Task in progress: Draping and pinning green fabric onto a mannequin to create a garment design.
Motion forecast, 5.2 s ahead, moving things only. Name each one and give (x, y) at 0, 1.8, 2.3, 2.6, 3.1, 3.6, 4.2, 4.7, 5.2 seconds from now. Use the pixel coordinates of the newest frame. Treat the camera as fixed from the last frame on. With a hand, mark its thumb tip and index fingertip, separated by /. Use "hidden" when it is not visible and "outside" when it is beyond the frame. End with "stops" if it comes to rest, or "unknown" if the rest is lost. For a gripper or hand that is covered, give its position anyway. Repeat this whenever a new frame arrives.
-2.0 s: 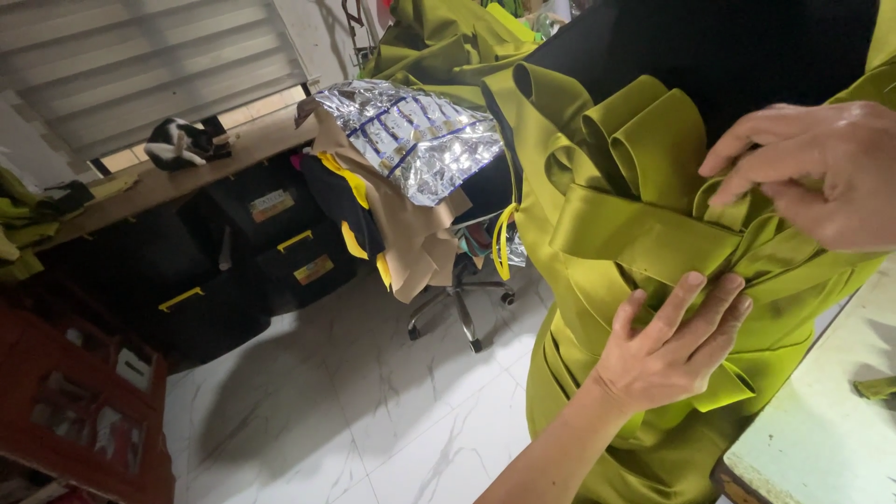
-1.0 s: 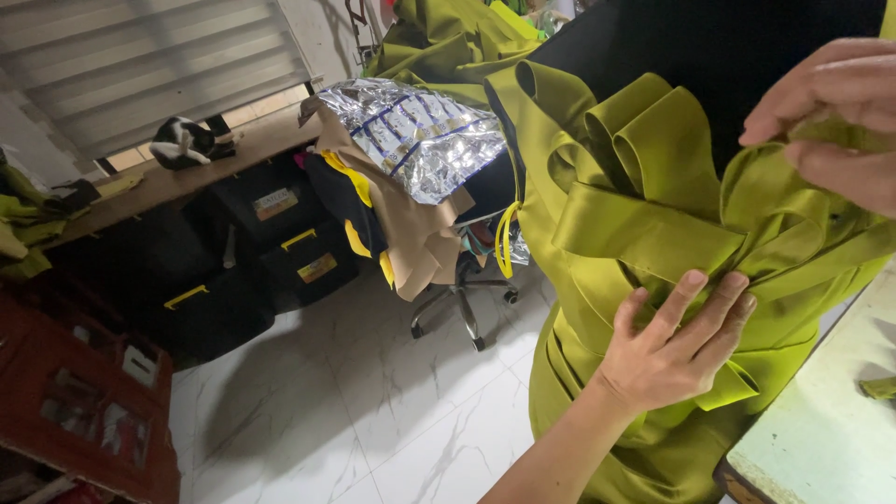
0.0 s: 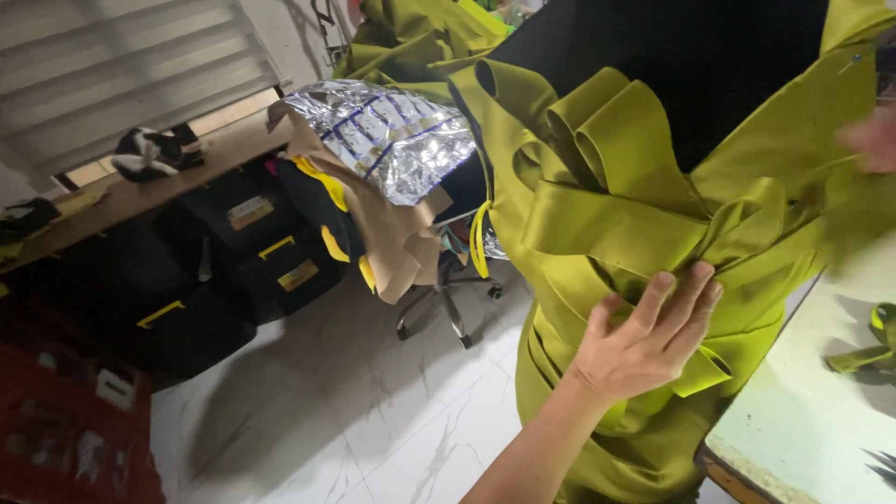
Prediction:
green satin fabric loop: hidden hidden (844, 221) (811, 175) (798, 181) (762, 197) (751, 203) (742, 209) (742, 208)
small curled green satin loop: (739, 224) (729, 225) (735, 214) (728, 219) (755, 244) (715, 240) (710, 240) (692, 235) (694, 241)
left hand: (703, 306)/(716, 288) (712, 282)/(719, 283) (710, 246)/(710, 240) (688, 260)/(687, 262) (741, 256)/(727, 266) (683, 267)/(689, 275) (681, 273)/(702, 255) (656, 281)/(676, 235) (684, 268)/(688, 255)

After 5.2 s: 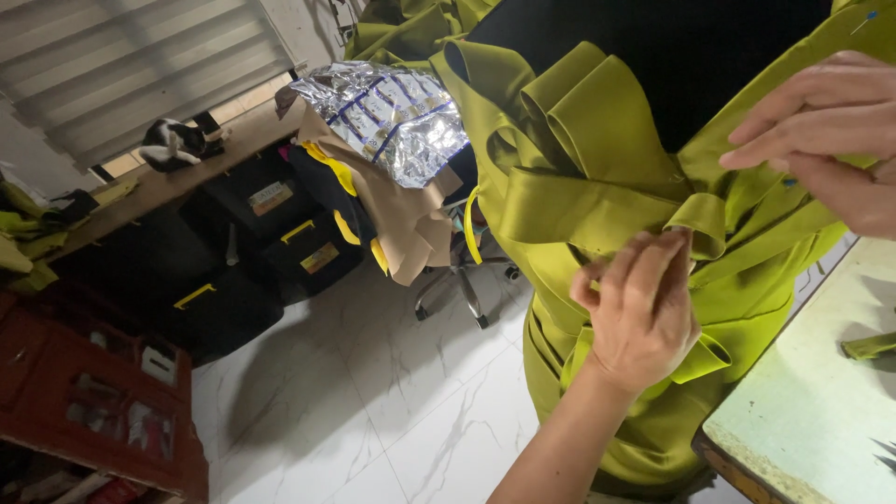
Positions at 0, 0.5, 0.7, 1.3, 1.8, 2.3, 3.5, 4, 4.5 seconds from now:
green satin fabric loop: (753, 186) (751, 191) (749, 191) (745, 175) (748, 177) (757, 175) (844, 187) outside outside
small curled green satin loop: (699, 224) (698, 222) (696, 223) (699, 224) (702, 227) (702, 224) (709, 219) (704, 224) (664, 227)
left hand: (688, 252)/(691, 240) (736, 240)/(738, 231) (720, 241)/(732, 237) (731, 240)/(726, 253) (667, 263)/(697, 268) (681, 255)/(696, 265) (667, 268)/(689, 250) (652, 269)/(684, 257) (653, 277)/(663, 271)
right hand: (771, 145)/(725, 159) (771, 138)/(720, 164) (771, 136)/(719, 168) (760, 173)/(714, 142) (762, 176)/(713, 153) (765, 170)/(724, 151) (830, 170)/(769, 149) unknown

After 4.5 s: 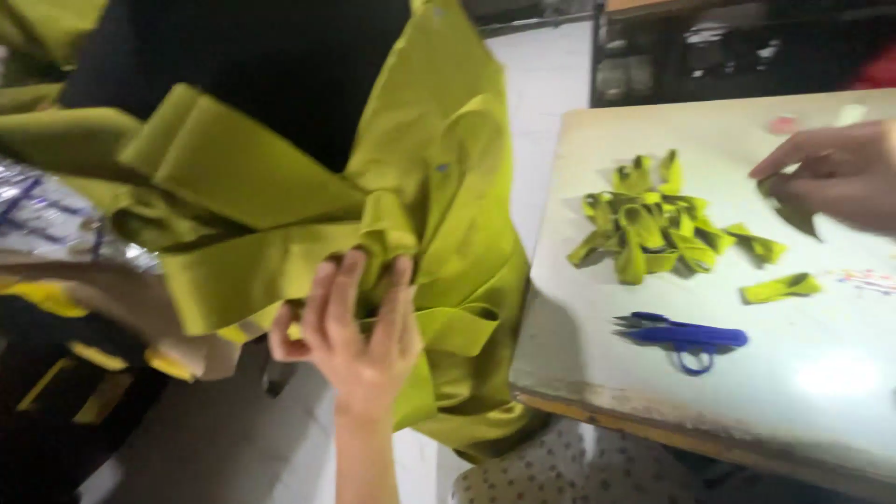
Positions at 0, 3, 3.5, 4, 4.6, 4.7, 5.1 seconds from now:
green satin fabric loop: hidden hidden (545, 98) (525, 85) (462, 122) (451, 124) (437, 137)
small curled green satin loop: (388, 227) (425, 202) stops
left hand: (402, 274)/(405, 266) (435, 262)/(421, 242) (431, 258)/(419, 239) (418, 247)/(418, 244) (437, 240)/(432, 236) (440, 239)/(437, 235) (431, 240)/(433, 249)

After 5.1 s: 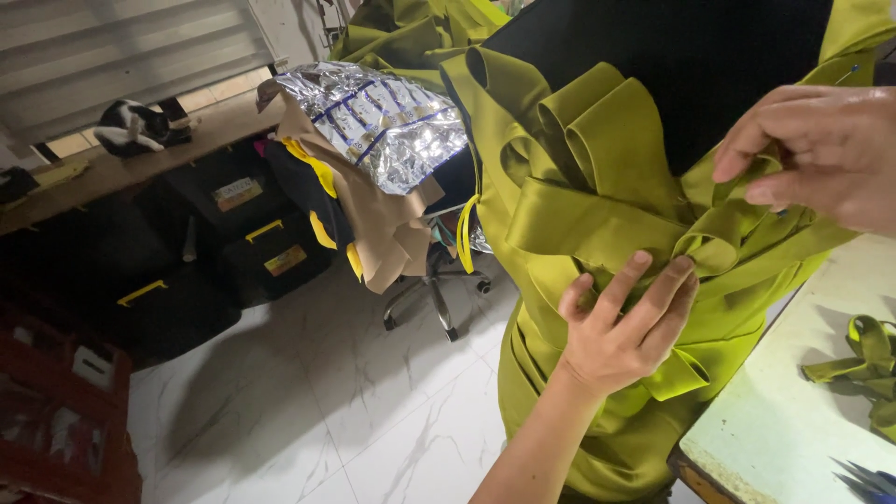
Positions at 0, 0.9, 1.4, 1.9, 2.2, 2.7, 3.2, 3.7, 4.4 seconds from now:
green satin fabric loop: (756, 189) (739, 194) (735, 195) (740, 207) (744, 206) (734, 189) (724, 199) (725, 201) (713, 191)
small curled green satin loop: (711, 242) (709, 237) (708, 237) (705, 245) (709, 240) (715, 242) (687, 244) (694, 246) (672, 246)
left hand: (691, 277)/(695, 286) (709, 277)/(710, 267) (706, 279)/(711, 272) (696, 280)/(697, 279) (676, 280)/(688, 275) (659, 275)/(695, 248) (649, 261)/(668, 243) (646, 282)/(680, 263) (649, 276)/(661, 260)
right hand: (749, 188)/(725, 179) (755, 221)/(716, 151) (747, 196)/(709, 166) (752, 194)/(712, 180) (755, 208)/(719, 180) (739, 236)/(719, 198) (721, 254)/(728, 221) (732, 232)/(731, 242) (733, 233)/(722, 258)

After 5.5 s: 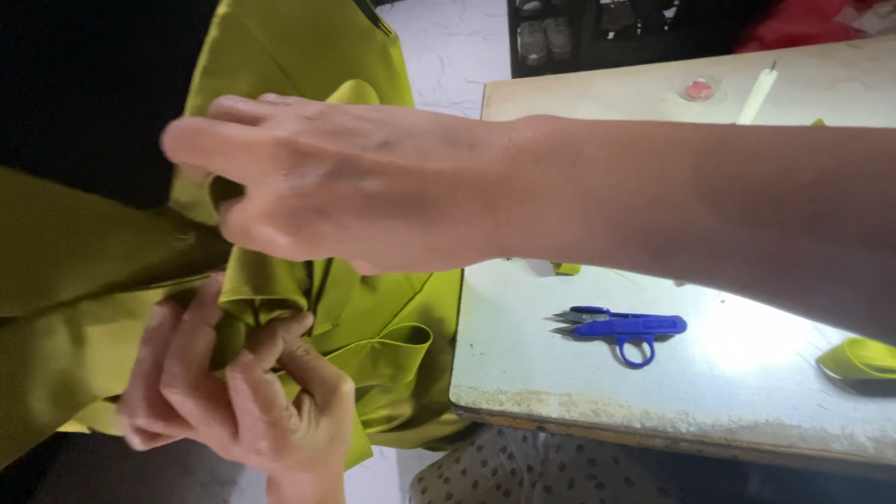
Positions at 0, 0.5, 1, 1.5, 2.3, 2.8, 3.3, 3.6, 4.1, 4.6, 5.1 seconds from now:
green satin fabric loop: (227, 193) (257, 205) (305, 220) (306, 191) (284, 199) (287, 195) (281, 183) (303, 175) (314, 178) (290, 178) (290, 178)
small curled green satin loop: (266, 284) (269, 287) (292, 277) (288, 266) (292, 252) (290, 255) (281, 278) (273, 275) (264, 278) (267, 257) (263, 258)
left hand: (251, 310)/(293, 332) (279, 323)/(253, 319) (294, 307)/(267, 307) (310, 281)/(274, 298) (308, 275)/(306, 313) (300, 276)/(299, 308) (299, 290)/(271, 312) (304, 286)/(267, 309) (303, 298)/(263, 308) (293, 269)/(259, 298) (288, 273)/(255, 301)
right hand: (270, 239)/(335, 245) (329, 200)/(300, 230) (341, 205)/(301, 193) (361, 208)/(310, 184) (328, 188)/(304, 186) (319, 178)/(259, 115) (299, 145)/(252, 155) (317, 138)/(277, 134) (326, 150)/(285, 148) (336, 161)/(233, 106) (435, 198)/(367, 207)

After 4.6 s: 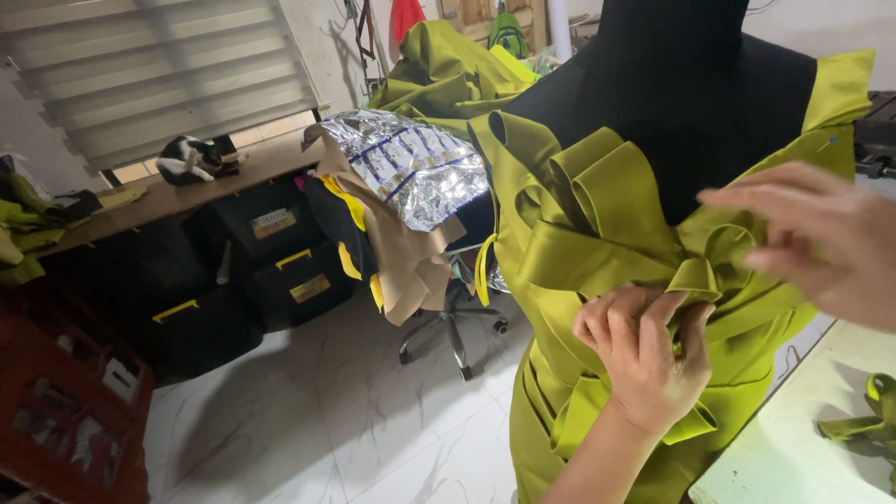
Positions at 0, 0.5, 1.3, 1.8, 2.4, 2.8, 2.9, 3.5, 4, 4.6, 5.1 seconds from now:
right hand: (748, 254)/(710, 193) (796, 325)/(738, 295) (732, 272)/(758, 229) (735, 274)/(732, 226) (764, 282)/(773, 234) (776, 337)/(732, 295) (774, 335)/(733, 298) (749, 293)/(763, 267) (737, 262)/(752, 257) (734, 263)/(753, 262) (769, 291)/(774, 266)

